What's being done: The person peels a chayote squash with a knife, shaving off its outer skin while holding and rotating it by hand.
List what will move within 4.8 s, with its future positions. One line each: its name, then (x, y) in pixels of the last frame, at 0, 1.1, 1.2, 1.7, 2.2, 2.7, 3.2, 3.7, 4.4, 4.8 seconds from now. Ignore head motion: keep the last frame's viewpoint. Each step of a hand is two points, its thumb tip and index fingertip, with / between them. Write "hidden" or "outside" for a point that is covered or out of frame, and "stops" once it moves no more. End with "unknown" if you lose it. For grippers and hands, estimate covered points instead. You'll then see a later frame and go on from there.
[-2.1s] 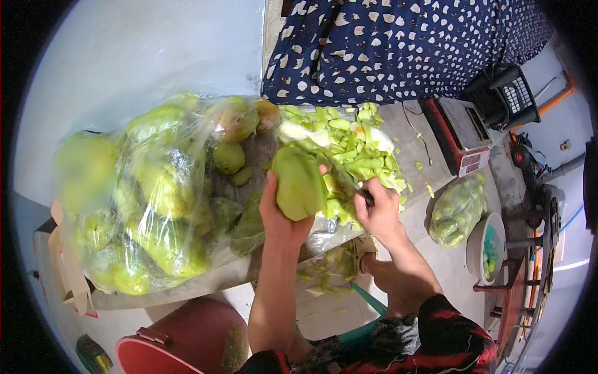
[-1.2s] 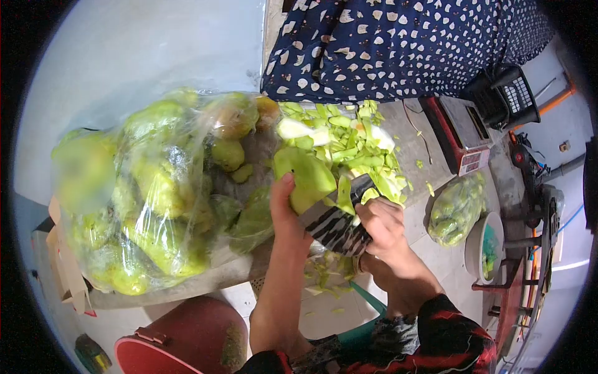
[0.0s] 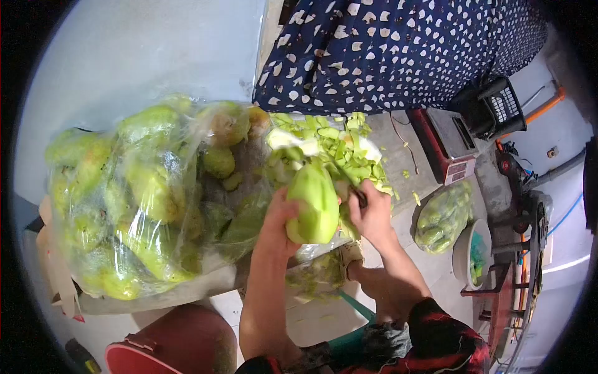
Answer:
green chayote squash: (312, 203) (298, 196) (293, 196) (292, 200) (304, 206) (287, 192) (295, 191) (292, 199) (300, 204) (282, 190)
black patterned cleaver knife: (346, 180) (324, 232) (331, 217) (341, 215) (347, 203) (354, 177) (327, 227) (342, 204) (359, 186) (339, 199)
left hand: (302, 200)/(322, 178) (269, 190)/(297, 178) (269, 187)/(289, 175) (268, 196)/(286, 168) (285, 200)/(304, 175) (255, 180)/(284, 161) (266, 185)/(293, 171) (258, 184)/(287, 167) (271, 187)/(304, 172) (254, 178)/(289, 160)
right hand: (351, 196)/(357, 195) (340, 228)/(342, 227) (345, 223)/(347, 215) (345, 229)/(355, 215) (355, 219)/(358, 205) (354, 198)/(360, 196) (342, 233)/(344, 222) (346, 221)/(356, 212) (359, 192)/(365, 192) (346, 210)/(354, 210)

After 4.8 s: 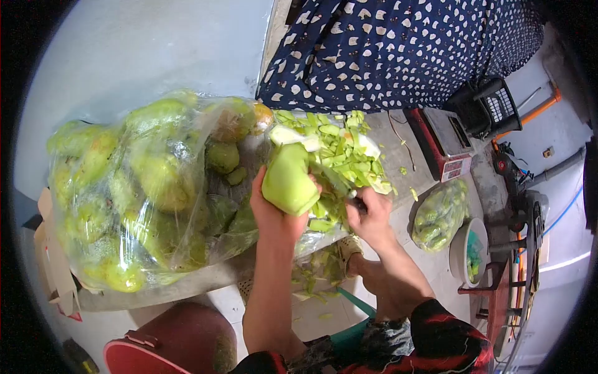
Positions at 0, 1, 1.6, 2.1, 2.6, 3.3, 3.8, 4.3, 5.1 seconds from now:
green chayote squash: (289, 180) (312, 194) (308, 190) (298, 182) (307, 186) (291, 180) (295, 181) (281, 181) (310, 180)
black patterned cleaver knife: (342, 189) (341, 193) (340, 197) (340, 202) (355, 170) (330, 221) (330, 220) (329, 220) (329, 212)
left hand: (262, 168)/(295, 150) (291, 176)/(310, 165) (281, 172)/(308, 161) (269, 169)/(303, 155) (280, 169)/(317, 159) (268, 164)/(286, 149) (274, 165)/(286, 147) (255, 165)/(274, 146) (293, 169)/(302, 150)
right hand: (348, 200)/(357, 200) (351, 205)/(354, 191) (344, 208)/(354, 196) (344, 208)/(352, 196) (357, 191)/(364, 184) (344, 225)/(347, 213) (345, 227)/(345, 215) (345, 229)/(345, 215) (342, 224)/(350, 211)

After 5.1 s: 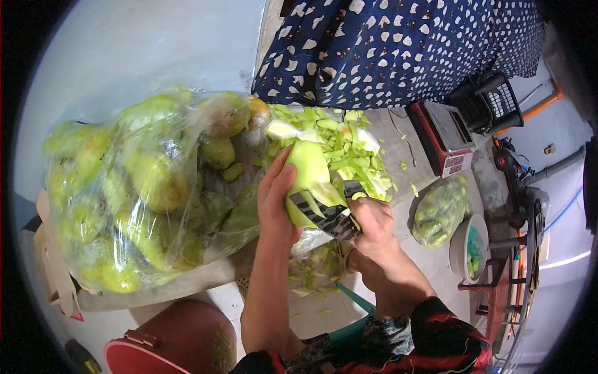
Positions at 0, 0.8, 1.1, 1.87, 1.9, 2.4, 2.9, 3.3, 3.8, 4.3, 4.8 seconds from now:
green chayote squash: (306, 178) (296, 214) (300, 221) (305, 227) (305, 227) (296, 191) (285, 177) (283, 181) (312, 187) (318, 191) (318, 193)
black patterned cleaver knife: (327, 210) (356, 206) (358, 210) (355, 216) (353, 217) (360, 191) (368, 188) (382, 185) (351, 231) (350, 231) (346, 227)
left hand: (289, 167)/(299, 147) (290, 204)/(312, 175) (297, 209)/(321, 183) (308, 213)/(330, 191) (309, 213)/(331, 192) (289, 174)/(298, 161) (257, 161)/(275, 149) (265, 167)/(264, 149) (289, 169)/(300, 162) (301, 174)/(302, 161) (299, 174)/(302, 160)
right hand: (341, 223)/(348, 209) (352, 220)/(356, 219) (352, 224)/(357, 223) (347, 236)/(348, 227) (347, 237)/(348, 227) (354, 203)/(359, 205) (367, 200)/(370, 210) (376, 199)/(380, 200) (348, 251)/(358, 257) (346, 249)/(355, 256) (344, 248)/(352, 251)

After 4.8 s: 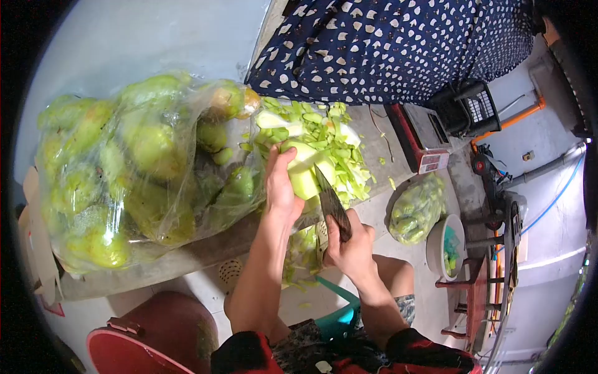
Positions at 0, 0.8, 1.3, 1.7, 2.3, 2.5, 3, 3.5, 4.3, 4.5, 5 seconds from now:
green chayote squash: (307, 169) (310, 173) (325, 188) (340, 192) (354, 196) (366, 188) (359, 197) (367, 198) (303, 160) stops
black patterned cleaver knife: (332, 202) (336, 193) (360, 210) (355, 213) (363, 219) (364, 214) (359, 217) (346, 203) (352, 168) (366, 156) (352, 205)
cut chayote half: hidden hidden hidden hidden hidden hidden hidden hidden (345, 144) (306, 119) (306, 119)
left hand: (291, 151)/(293, 140) (294, 149)/(298, 140) (322, 173)/(326, 162) (347, 185)/(341, 167) (353, 204)/(358, 171) (366, 197)/(362, 163) (366, 208)/(368, 166) (374, 202)/(359, 163) (265, 147)/(290, 137) (272, 151)/(294, 141) (284, 150)/(308, 142)
right hand: (330, 222)/(337, 225) (332, 216)/(343, 220) (354, 224)/(357, 230) (344, 220)/(345, 227) (358, 222)/(358, 222) (361, 214)/(361, 216) (355, 227)/(357, 224) (340, 239)/(347, 209) (343, 157)/(348, 161) (361, 155)/(366, 167) (361, 210)/(360, 225)

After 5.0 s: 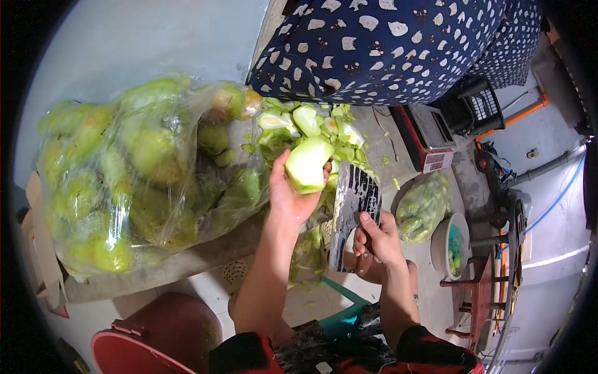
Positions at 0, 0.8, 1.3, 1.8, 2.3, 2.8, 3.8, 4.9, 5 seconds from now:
green chayote squash: (308, 165) (311, 182) (323, 184) (329, 186) (333, 187) (333, 186) (290, 166) stops
black patterned cleaver knife: (355, 208) (353, 214) (360, 209) (360, 209) (360, 205) (360, 204) (312, 217) (309, 179) (319, 187)
left hand: (286, 152)/(311, 144) (293, 164)/(326, 152) (312, 167)/(340, 152) (318, 172)/(347, 157) (318, 173)/(341, 156) (320, 171)/(343, 157) (269, 178)/(269, 152) (267, 159)/(287, 142) (259, 155)/(280, 138)
right hand: (364, 212)/(363, 227) (361, 219)/(362, 239) (365, 216)/(365, 236) (367, 212)/(367, 232) (364, 209)/(362, 231) (364, 206)/(367, 226) (322, 251)/(332, 240) (318, 210)/(328, 207) (325, 204)/(331, 198)

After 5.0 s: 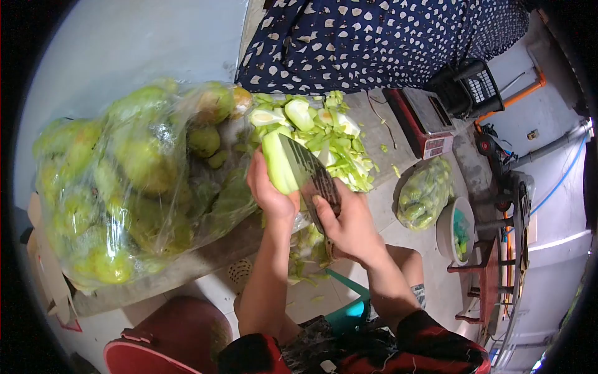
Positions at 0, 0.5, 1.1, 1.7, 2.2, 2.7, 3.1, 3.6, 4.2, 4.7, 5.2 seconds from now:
green chayote squash: (279, 162) (272, 157) (181, 268) hidden hidden hidden hidden hidden hidden hidden hidden
black patterned cleaver knife: (312, 182) (341, 166) (364, 188) (377, 154) (368, 158) (377, 156) (374, 149) (384, 148) (383, 155) (342, 180) (331, 185)
cut chayote half: (299, 113) (299, 113) (299, 113) (299, 113) (299, 113) (299, 113) (301, 111) (297, 110) (322, 123) (293, 168) (284, 176)
left hand: (248, 154)/(269, 135) (243, 148)/(272, 137) (152, 273)/(160, 248) (157, 359)/(154, 356) (359, 195)/(372, 172) (344, 167)/(358, 156) (303, 121)/(305, 99) (303, 122)/(298, 100) (306, 109)/(327, 108) (260, 147)/(292, 142) (254, 155)/(280, 148)
right hand: (320, 200)/(325, 193) (346, 184)/(356, 190) (366, 189)/(368, 192) (371, 180)/(375, 173) (370, 183)/(380, 162) (378, 174)/(394, 152) (378, 174)/(391, 153) (383, 175)/(395, 156) (383, 167)/(385, 164) (355, 181)/(355, 191) (342, 187)/(343, 194)

